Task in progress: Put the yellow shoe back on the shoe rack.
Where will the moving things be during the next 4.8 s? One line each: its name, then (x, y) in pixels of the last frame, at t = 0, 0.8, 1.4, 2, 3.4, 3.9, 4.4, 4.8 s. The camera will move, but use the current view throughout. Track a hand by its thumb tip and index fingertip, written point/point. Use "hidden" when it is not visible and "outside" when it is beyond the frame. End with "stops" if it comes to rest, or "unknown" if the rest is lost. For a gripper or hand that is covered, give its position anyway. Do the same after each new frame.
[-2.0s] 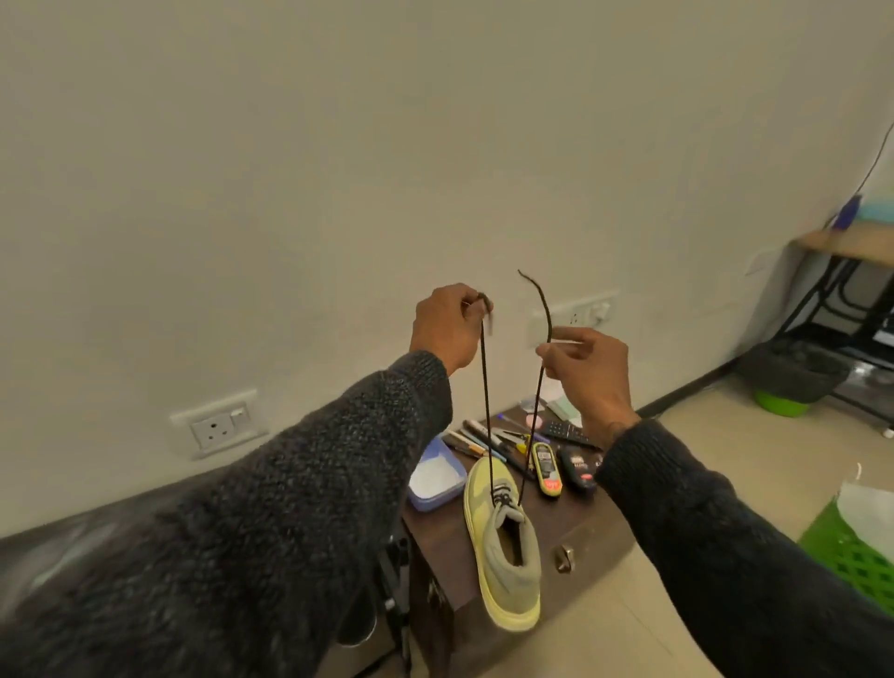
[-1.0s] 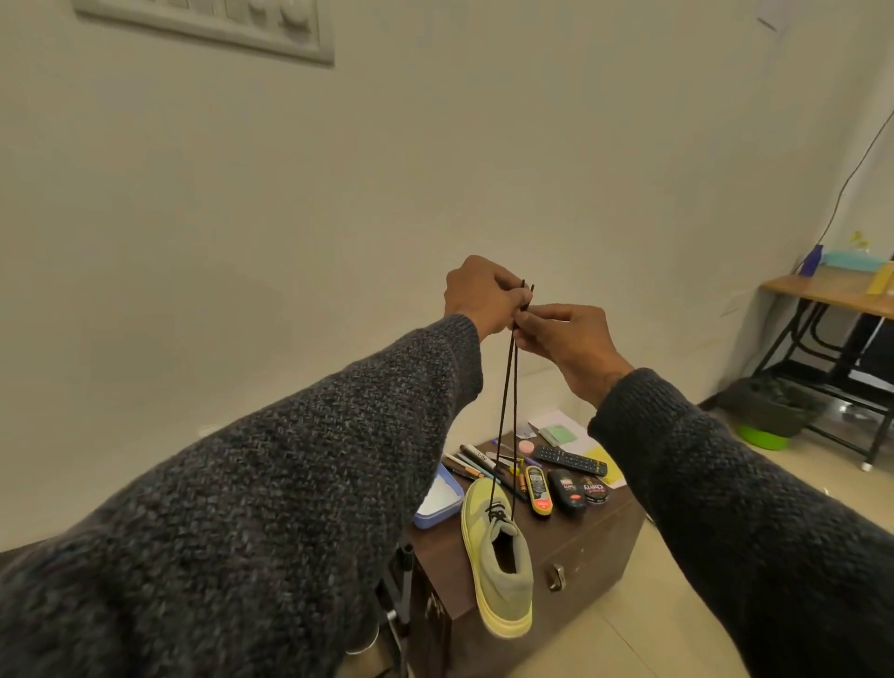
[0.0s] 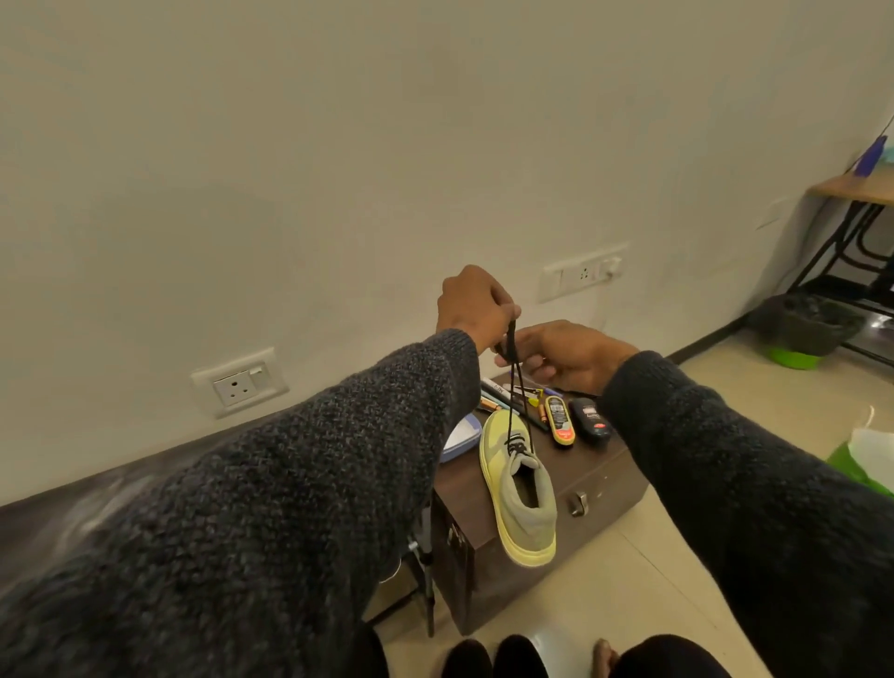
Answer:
yellow and grey sneaker: (518, 488) (520, 500) (519, 492) (518, 491) (510, 470) stops
left hand: (513, 310)/(511, 316) (539, 413)/(541, 412) (535, 445)/(536, 442) (511, 438)/(512, 444) (518, 468)/(502, 443) (520, 462)/(505, 441) (528, 477)/(508, 444) (522, 470)/(507, 441)
right hand: (517, 354)/(497, 354) (520, 396)/(518, 400) (555, 419)/(558, 414) (520, 445)/(512, 433) (525, 468)/(553, 425) (534, 474)/(535, 472) (525, 462)/(536, 432) (528, 473)/(538, 439)

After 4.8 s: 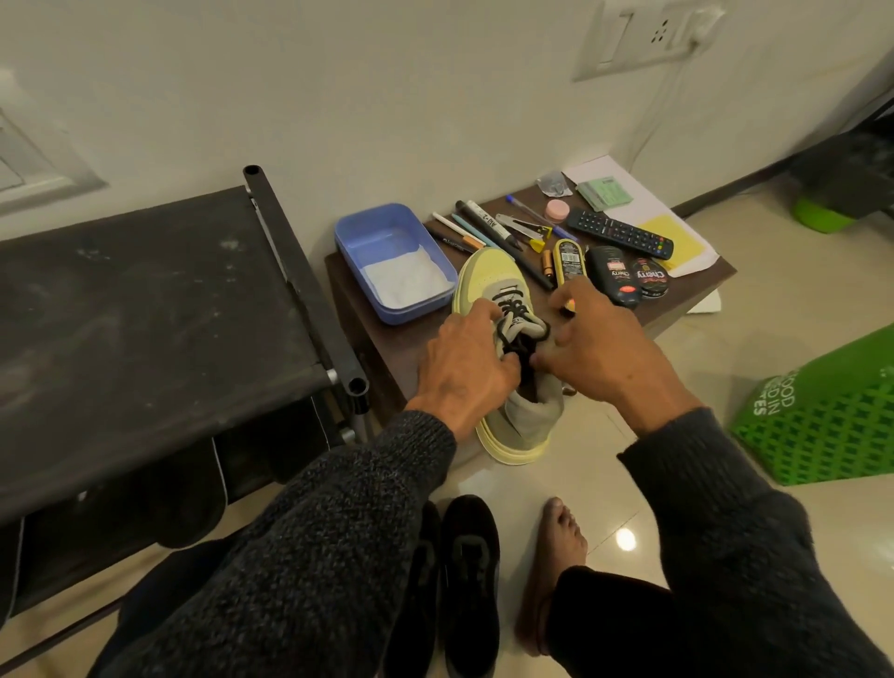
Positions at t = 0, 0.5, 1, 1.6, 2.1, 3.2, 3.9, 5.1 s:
yellow and grey sneaker: (513, 355) (506, 337) (482, 425) outside outside outside stops
left hand: (520, 355)/(500, 307) (504, 422)/(528, 378) outside unknown
right hand: (528, 359)/(551, 310) (530, 426)/(527, 393) outside unknown

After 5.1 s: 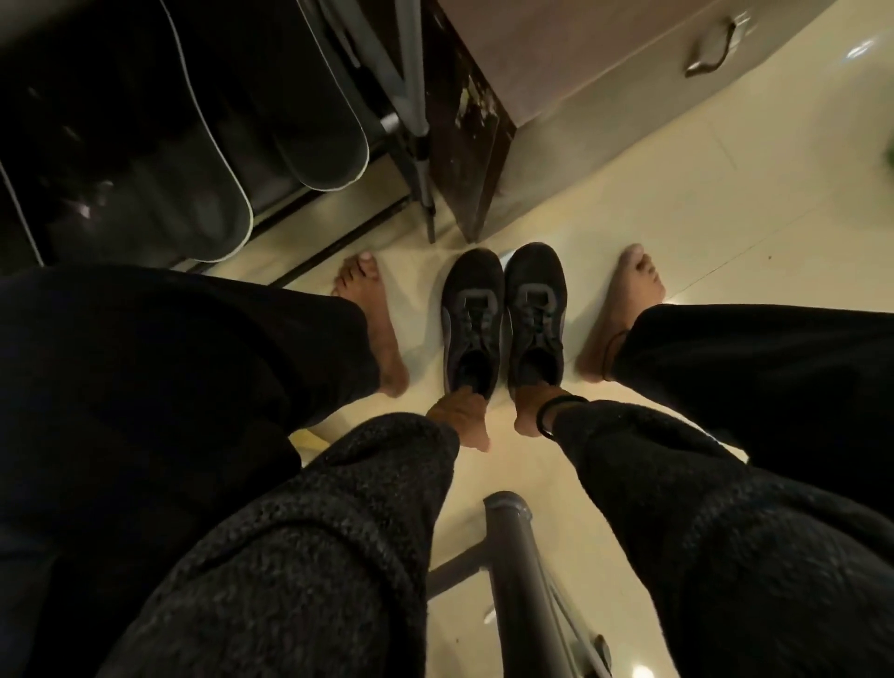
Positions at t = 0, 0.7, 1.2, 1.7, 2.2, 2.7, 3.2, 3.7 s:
black and grey sneaker: (472, 324) (477, 389) (430, 640) hidden hidden outside outside outside
black and grey sneaker: (535, 319) (576, 382) outside hidden hidden outside hidden outside
left hand: (491, 443)/(477, 399) (486, 395)/(487, 373) unknown
right hand: (523, 424)/(521, 399) (555, 405)/(576, 363) unknown

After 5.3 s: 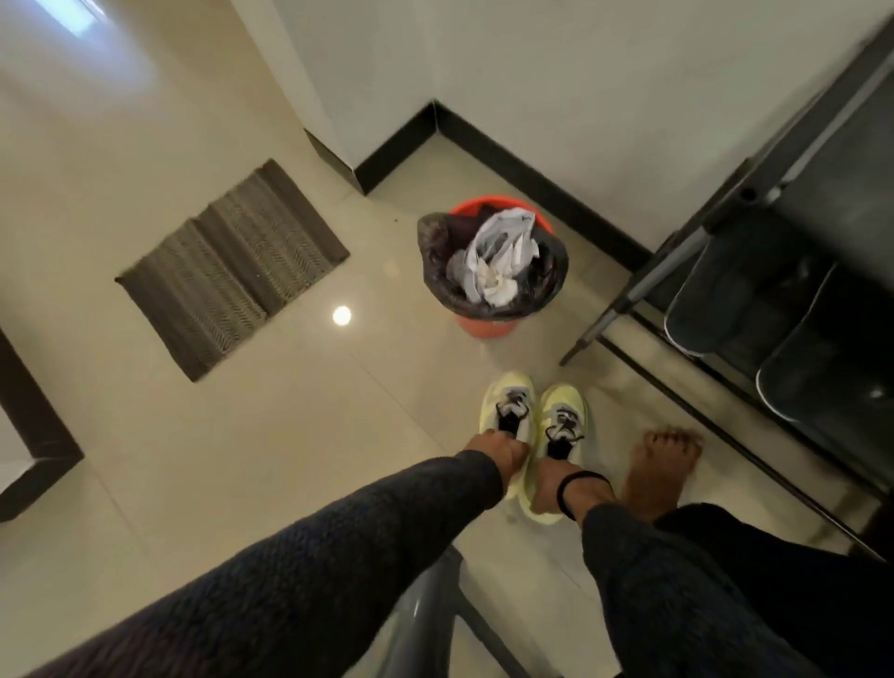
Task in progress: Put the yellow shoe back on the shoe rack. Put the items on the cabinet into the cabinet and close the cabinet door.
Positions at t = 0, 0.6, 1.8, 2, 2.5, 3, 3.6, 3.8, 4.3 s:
yellow and grey sneaker: (507, 426) (523, 433) outside (891, 168) (871, 167) (838, 153) stops
yellow and grey sneaker: (559, 445) (625, 563) outside outside outside outside outside hidden hidden
left hand: (502, 472)/(508, 458) (554, 500)/(598, 446) outside outside outside outside outside outside outside
right hand: (535, 499)/(539, 479) (618, 563)/(616, 465) outside outside outside outside outside outside outside

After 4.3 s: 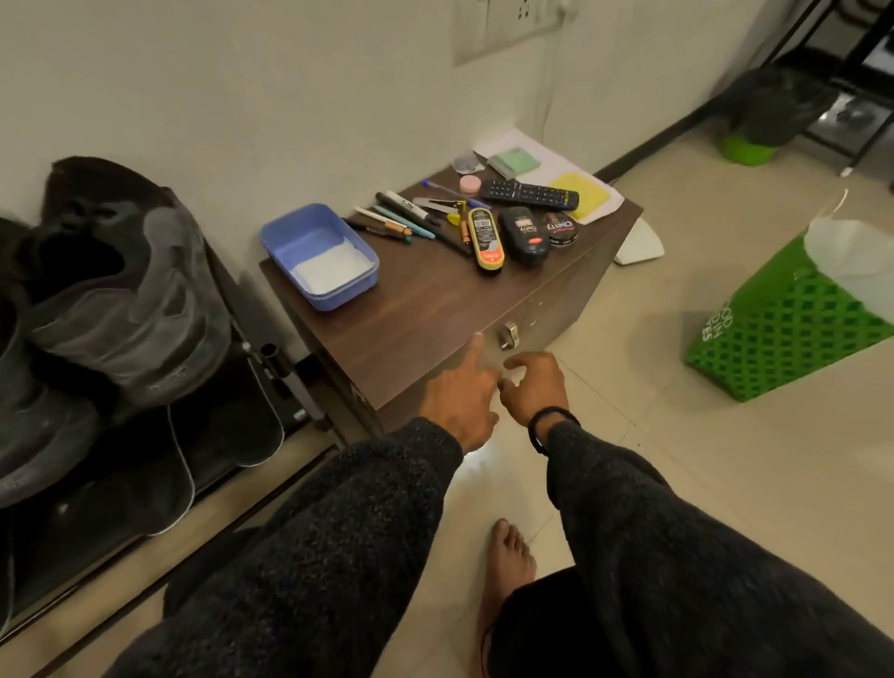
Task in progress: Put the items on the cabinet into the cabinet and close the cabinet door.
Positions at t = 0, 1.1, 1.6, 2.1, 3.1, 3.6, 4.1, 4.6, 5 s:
brown wooden cabinet door: (454, 384) (473, 435) (421, 482) (464, 533) stops
brown wooden cabinet door: (566, 296) (566, 296) (566, 296) (566, 296) (624, 317) (673, 307) (674, 303) (690, 267) (690, 267)
left hand: (496, 411)/(495, 375) (540, 552)/(522, 459) unknown
right hand: (500, 384)/(505, 371) (539, 443)/(592, 426) (518, 599)/(534, 586) (549, 448)/(551, 439) (611, 342)/(631, 343) (757, 335)/(758, 333) (776, 324)/(776, 331) (606, 285)/(603, 284) (568, 202)/(564, 210)

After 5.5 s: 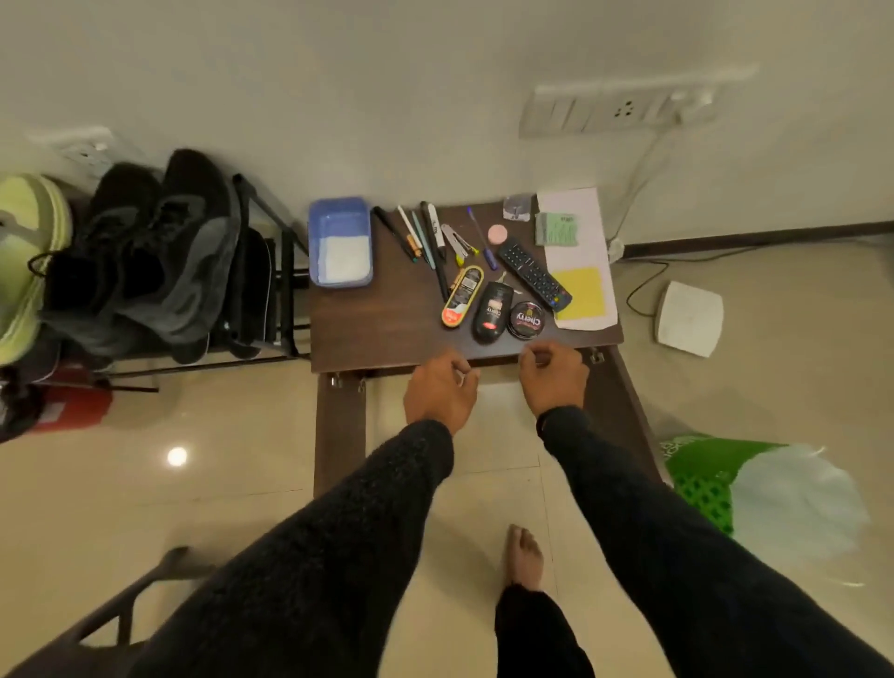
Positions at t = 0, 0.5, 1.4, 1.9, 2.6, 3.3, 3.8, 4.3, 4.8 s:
black shoe polish bottle: (492, 312) (496, 314) (500, 374) (509, 374) (526, 346) (528, 357) stops
round black shoe polish tin: (527, 319) (529, 320) (541, 370) (542, 362) (555, 335) (552, 353) stops
yellow shoe shine sponge: (462, 296) (462, 296) (462, 296) (462, 296) (462, 296) (462, 296) (461, 296) (467, 302) (482, 403)
black remote control: (534, 274) (534, 274) (534, 274) (534, 274) (534, 274) (534, 274) (521, 269) (530, 289) (512, 387)
left hand: (478, 370)/(469, 373) (513, 334)/(491, 305) (513, 398)/(493, 371) (521, 387)/(508, 361) (532, 357)/(524, 332) (523, 355)/(508, 352) (462, 308)/(444, 313) (463, 327)/(453, 324) (491, 438)/(484, 427)
right hand: (525, 353)/(525, 352) (516, 332)/(541, 302) (529, 388)/(551, 376) (529, 378)/(548, 359) (552, 344)/(564, 338) (532, 355)/(542, 363) (534, 295)/(544, 295) (532, 323)/(547, 330) (524, 420)/(540, 420)

